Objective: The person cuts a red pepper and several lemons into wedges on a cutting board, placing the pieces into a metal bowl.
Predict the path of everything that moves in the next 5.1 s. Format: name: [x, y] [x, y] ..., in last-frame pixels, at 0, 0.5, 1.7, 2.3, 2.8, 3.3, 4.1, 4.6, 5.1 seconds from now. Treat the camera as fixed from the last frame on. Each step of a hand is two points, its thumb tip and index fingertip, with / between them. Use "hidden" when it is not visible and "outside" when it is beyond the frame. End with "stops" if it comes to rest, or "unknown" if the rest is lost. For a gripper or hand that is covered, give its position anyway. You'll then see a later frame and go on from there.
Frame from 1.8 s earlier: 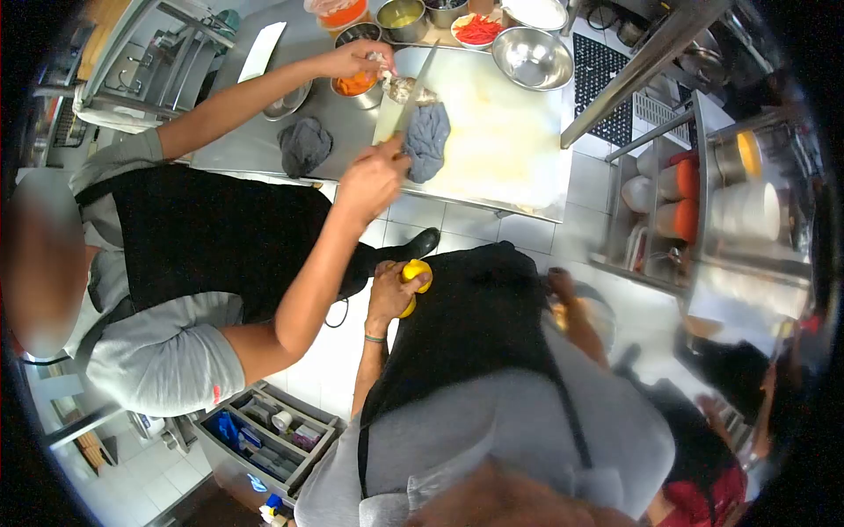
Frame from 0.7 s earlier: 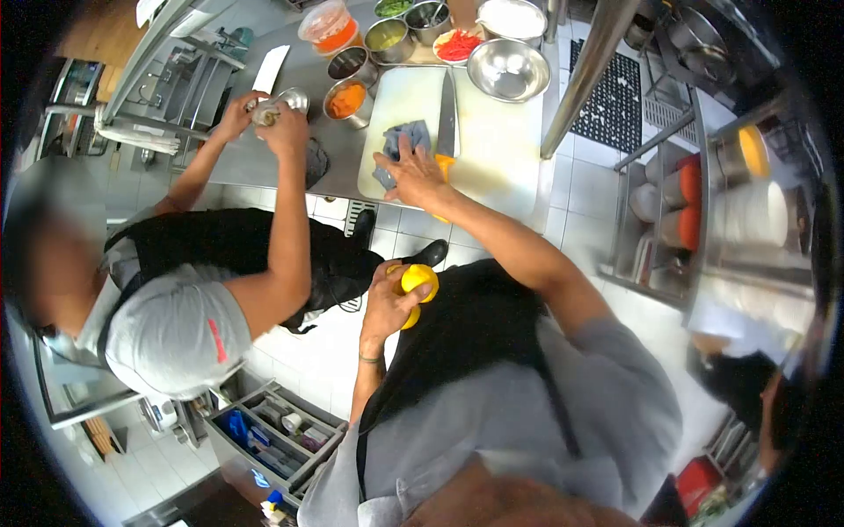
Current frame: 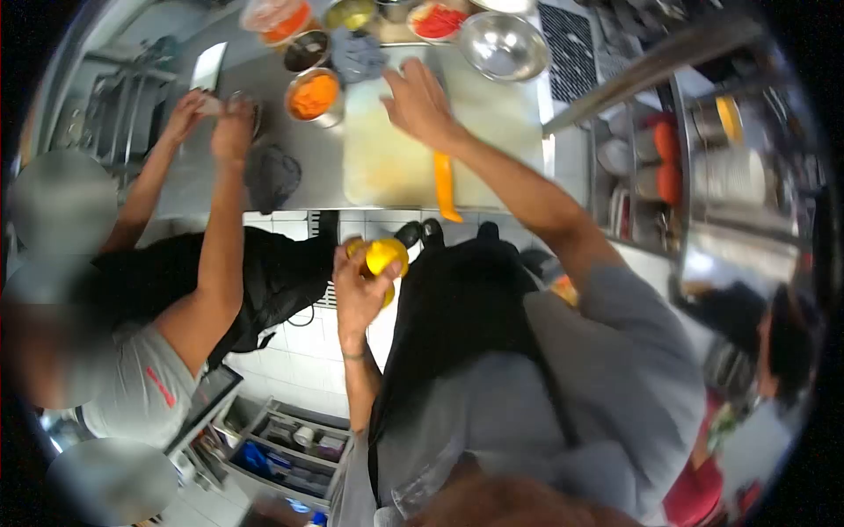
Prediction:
chef's knife with orange handle: [442, 148] [510, 188] [534, 213] [512, 191] [528, 209] [527, 214] [506, 182] stops
yellow lemon: [386, 257] [432, 79] [482, 169] [483, 172] [460, 171] [472, 180] [448, 141] [427, 138] [439, 141]
yellow lemon: [384, 294] hidden [388, 72] stops
left hand: [398, 263]/[377, 244] [439, 95]/[421, 60] [495, 181]/[489, 155] [497, 185]/[489, 159] [466, 184]/[468, 156] [472, 192]/[478, 166] [477, 149]/[465, 130] [448, 137]/[439, 121] [450, 134]/[444, 119]
right hand: [387, 101]/[385, 79] [522, 252]/[524, 221] [548, 269]/[553, 267] [523, 237]/[526, 230] [544, 257]/[546, 251] [536, 263]/[540, 259] [546, 238]/[548, 231] [494, 212]/[492, 211] [484, 200]/[485, 201]

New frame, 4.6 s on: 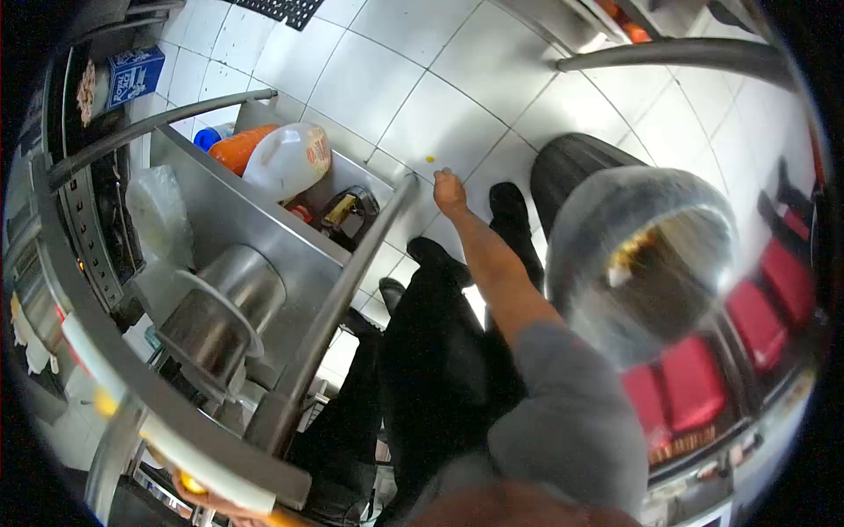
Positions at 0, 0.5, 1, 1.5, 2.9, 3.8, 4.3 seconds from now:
chef's knife with orange handle: [228, 509] [228, 509] [228, 509] [171, 484] [256, 499] [241, 501] [236, 509]
yellow lemon: [193, 482] [195, 471] [199, 460] [195, 459] outside [156, 446] [156, 446]
red pepper piece: hidden hidden hidden [224, 514] [224, 514] [225, 481] [223, 492]
left hand: [194, 441]/[177, 446] [197, 407]/[178, 413] [197, 457]/[176, 466] [203, 463]/[178, 464] outside/[273, 526] [232, 484]/[222, 481] [229, 494]/[222, 490]
right hand: [439, 182]/[436, 182] [423, 166]/[427, 164] [529, 309]/[546, 294] outside outside outside outside

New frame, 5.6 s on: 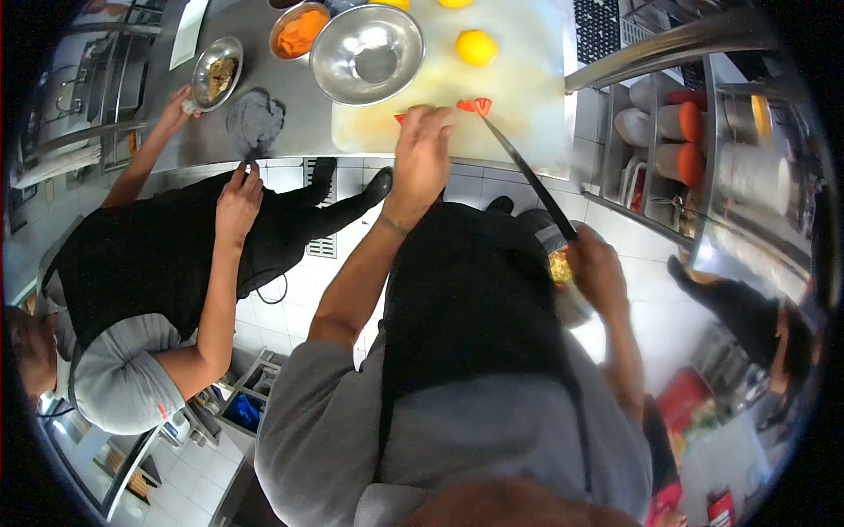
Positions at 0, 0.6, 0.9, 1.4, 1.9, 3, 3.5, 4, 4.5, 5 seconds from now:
chef's knife with orange handle: [534, 180] [465, 153] [459, 156] [465, 165] [567, 158] [554, 142] [543, 142] [518, 106] [507, 96] [523, 126]
yellow lemon: [476, 49] [476, 49] [476, 49] [476, 49] [476, 49] [502, 94] [501, 89] [495, 84] [485, 100] [475, 104]
left hand: [444, 128]/[444, 109] [410, 125]/[407, 116] [411, 124]/[409, 117] [394, 123]/[392, 116] [459, 98]/[462, 89] [508, 112]/[500, 81] [509, 104]/[497, 78] [500, 97]/[487, 74] [489, 114]/[479, 86] [482, 120]/[471, 96]
right hand: [570, 246]/[576, 236] [511, 209]/[517, 205] [509, 211]/[513, 205] [520, 223]/[525, 215] [568, 222]/[576, 217] [566, 209]/[574, 200] [571, 211]/[576, 201] [551, 163]/[554, 158] [531, 139]/[529, 134] [557, 178]/[558, 172]

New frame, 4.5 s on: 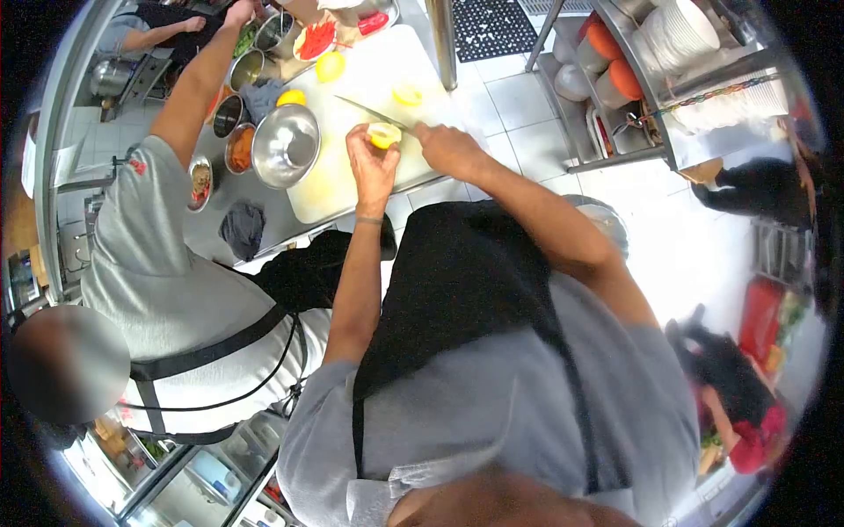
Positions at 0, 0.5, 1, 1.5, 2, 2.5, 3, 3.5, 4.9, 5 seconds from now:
chef's knife with orange handle: [393, 121] [415, 136] [414, 142] [410, 135] [419, 149] [402, 144] [409, 153] [394, 146] [396, 161] [389, 165]
yellow lemon: [384, 134] [378, 141] [380, 135] [383, 145] [384, 147] [382, 152] [384, 149] [381, 156] [366, 159] [367, 163]
left hand: [393, 143]/[370, 127] [387, 150]/[368, 137] [386, 145]/[369, 130] [393, 153]/[373, 138] [392, 151]/[372, 138] [391, 158]/[370, 144] [393, 158]/[373, 145] [388, 162]/[370, 147] [372, 170]/[354, 158] [372, 169]/[354, 158]
right hand: [430, 143]/[430, 140] [463, 159]/[464, 154] [475, 167]/[470, 158] [446, 152]/[443, 146] [472, 171]/[469, 162] [439, 159]/[437, 150] [471, 174]/[464, 166] [428, 160]/[427, 151] [440, 181]/[440, 172] [439, 185]/[439, 176]

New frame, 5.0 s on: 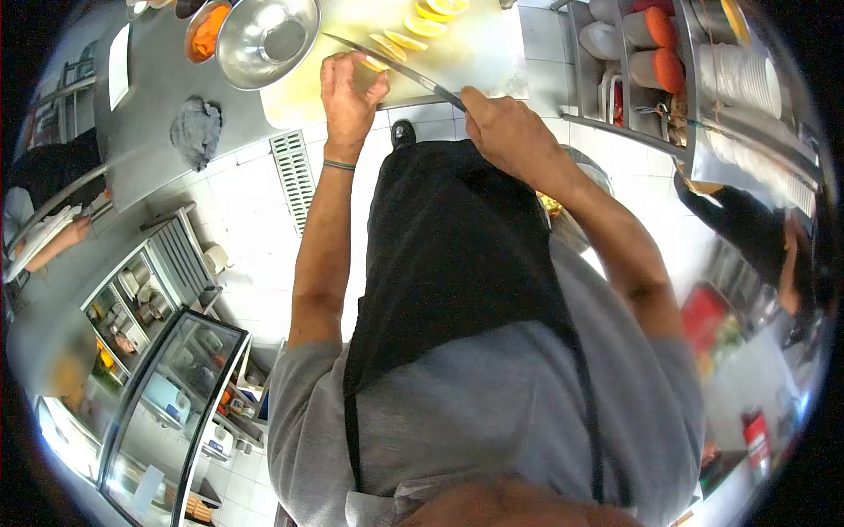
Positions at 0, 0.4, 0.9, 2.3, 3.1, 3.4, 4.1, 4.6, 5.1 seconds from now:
chef's knife with orange handle: [414, 76] [408, 77] [396, 72] [482, 91] [524, 68] [449, 50] [478, 75] [446, 54] [464, 70]
yellow lemon: [374, 63] [374, 61] [375, 63] [277, 45] stops
lemon half: [448, 4] [448, 4] [448, 4] [448, 4] [426, 11] [412, 44] stops
left hand: [383, 74]/[364, 56] [382, 72]/[363, 55] [382, 75]/[364, 58] [417, 14]/[407, 0] [431, 31]/outside [426, 63]/[405, 34] [415, 58]/[402, 32] stops
right hand: [474, 118]/[476, 107] [469, 121]/[469, 110] [448, 113]/[452, 103] [510, 149]/[514, 151] [535, 143]/[549, 134] [495, 109]/[493, 98] [540, 135]/[540, 122] [506, 104]/[506, 96] [537, 133]/[535, 119]

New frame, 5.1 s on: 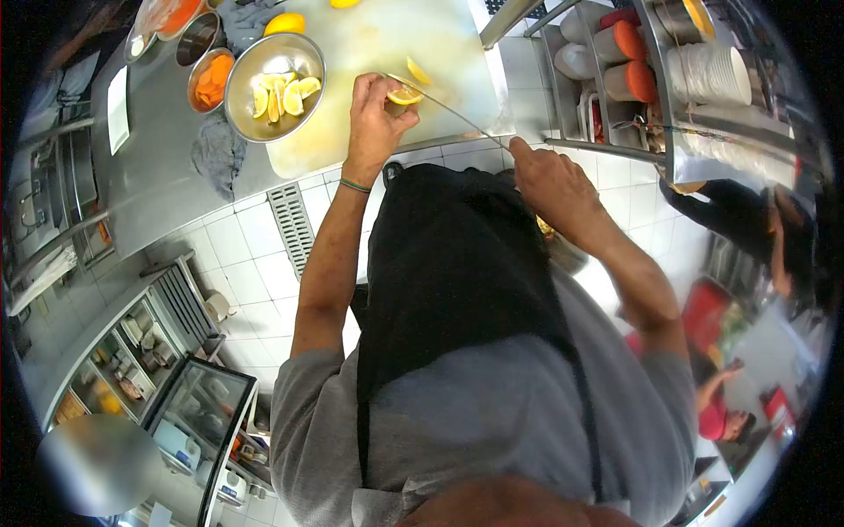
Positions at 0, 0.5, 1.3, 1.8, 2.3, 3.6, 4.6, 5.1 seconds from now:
chef's knife with orange handle: [458, 116] [437, 100] [418, 98] [436, 121] [416, 113] [465, 134] [462, 121] [428, 34]
yellow lemon: [344, 3] [344, 3] [344, 3] [344, 3] [344, 3] [366, 1] [398, 93] [378, 101]
lemon half: [404, 94] [398, 98] [395, 100] [396, 102] [389, 103] [289, 101] stops
left hand: [412, 106]/[399, 86] [405, 113]/[393, 96] [406, 111]/[392, 95] [403, 116]/[390, 100] [399, 119]/[383, 107] [379, 16]/outside [413, 97]/[402, 73] [391, 104]/[377, 84]
right hand: [527, 167]/[525, 154] [486, 141]/[489, 131] [466, 135]/[467, 124] [496, 160]/[497, 149] [470, 147]/[472, 138] [493, 185]/[504, 185] [511, 175]/[516, 171] [466, 78]/[471, 72]

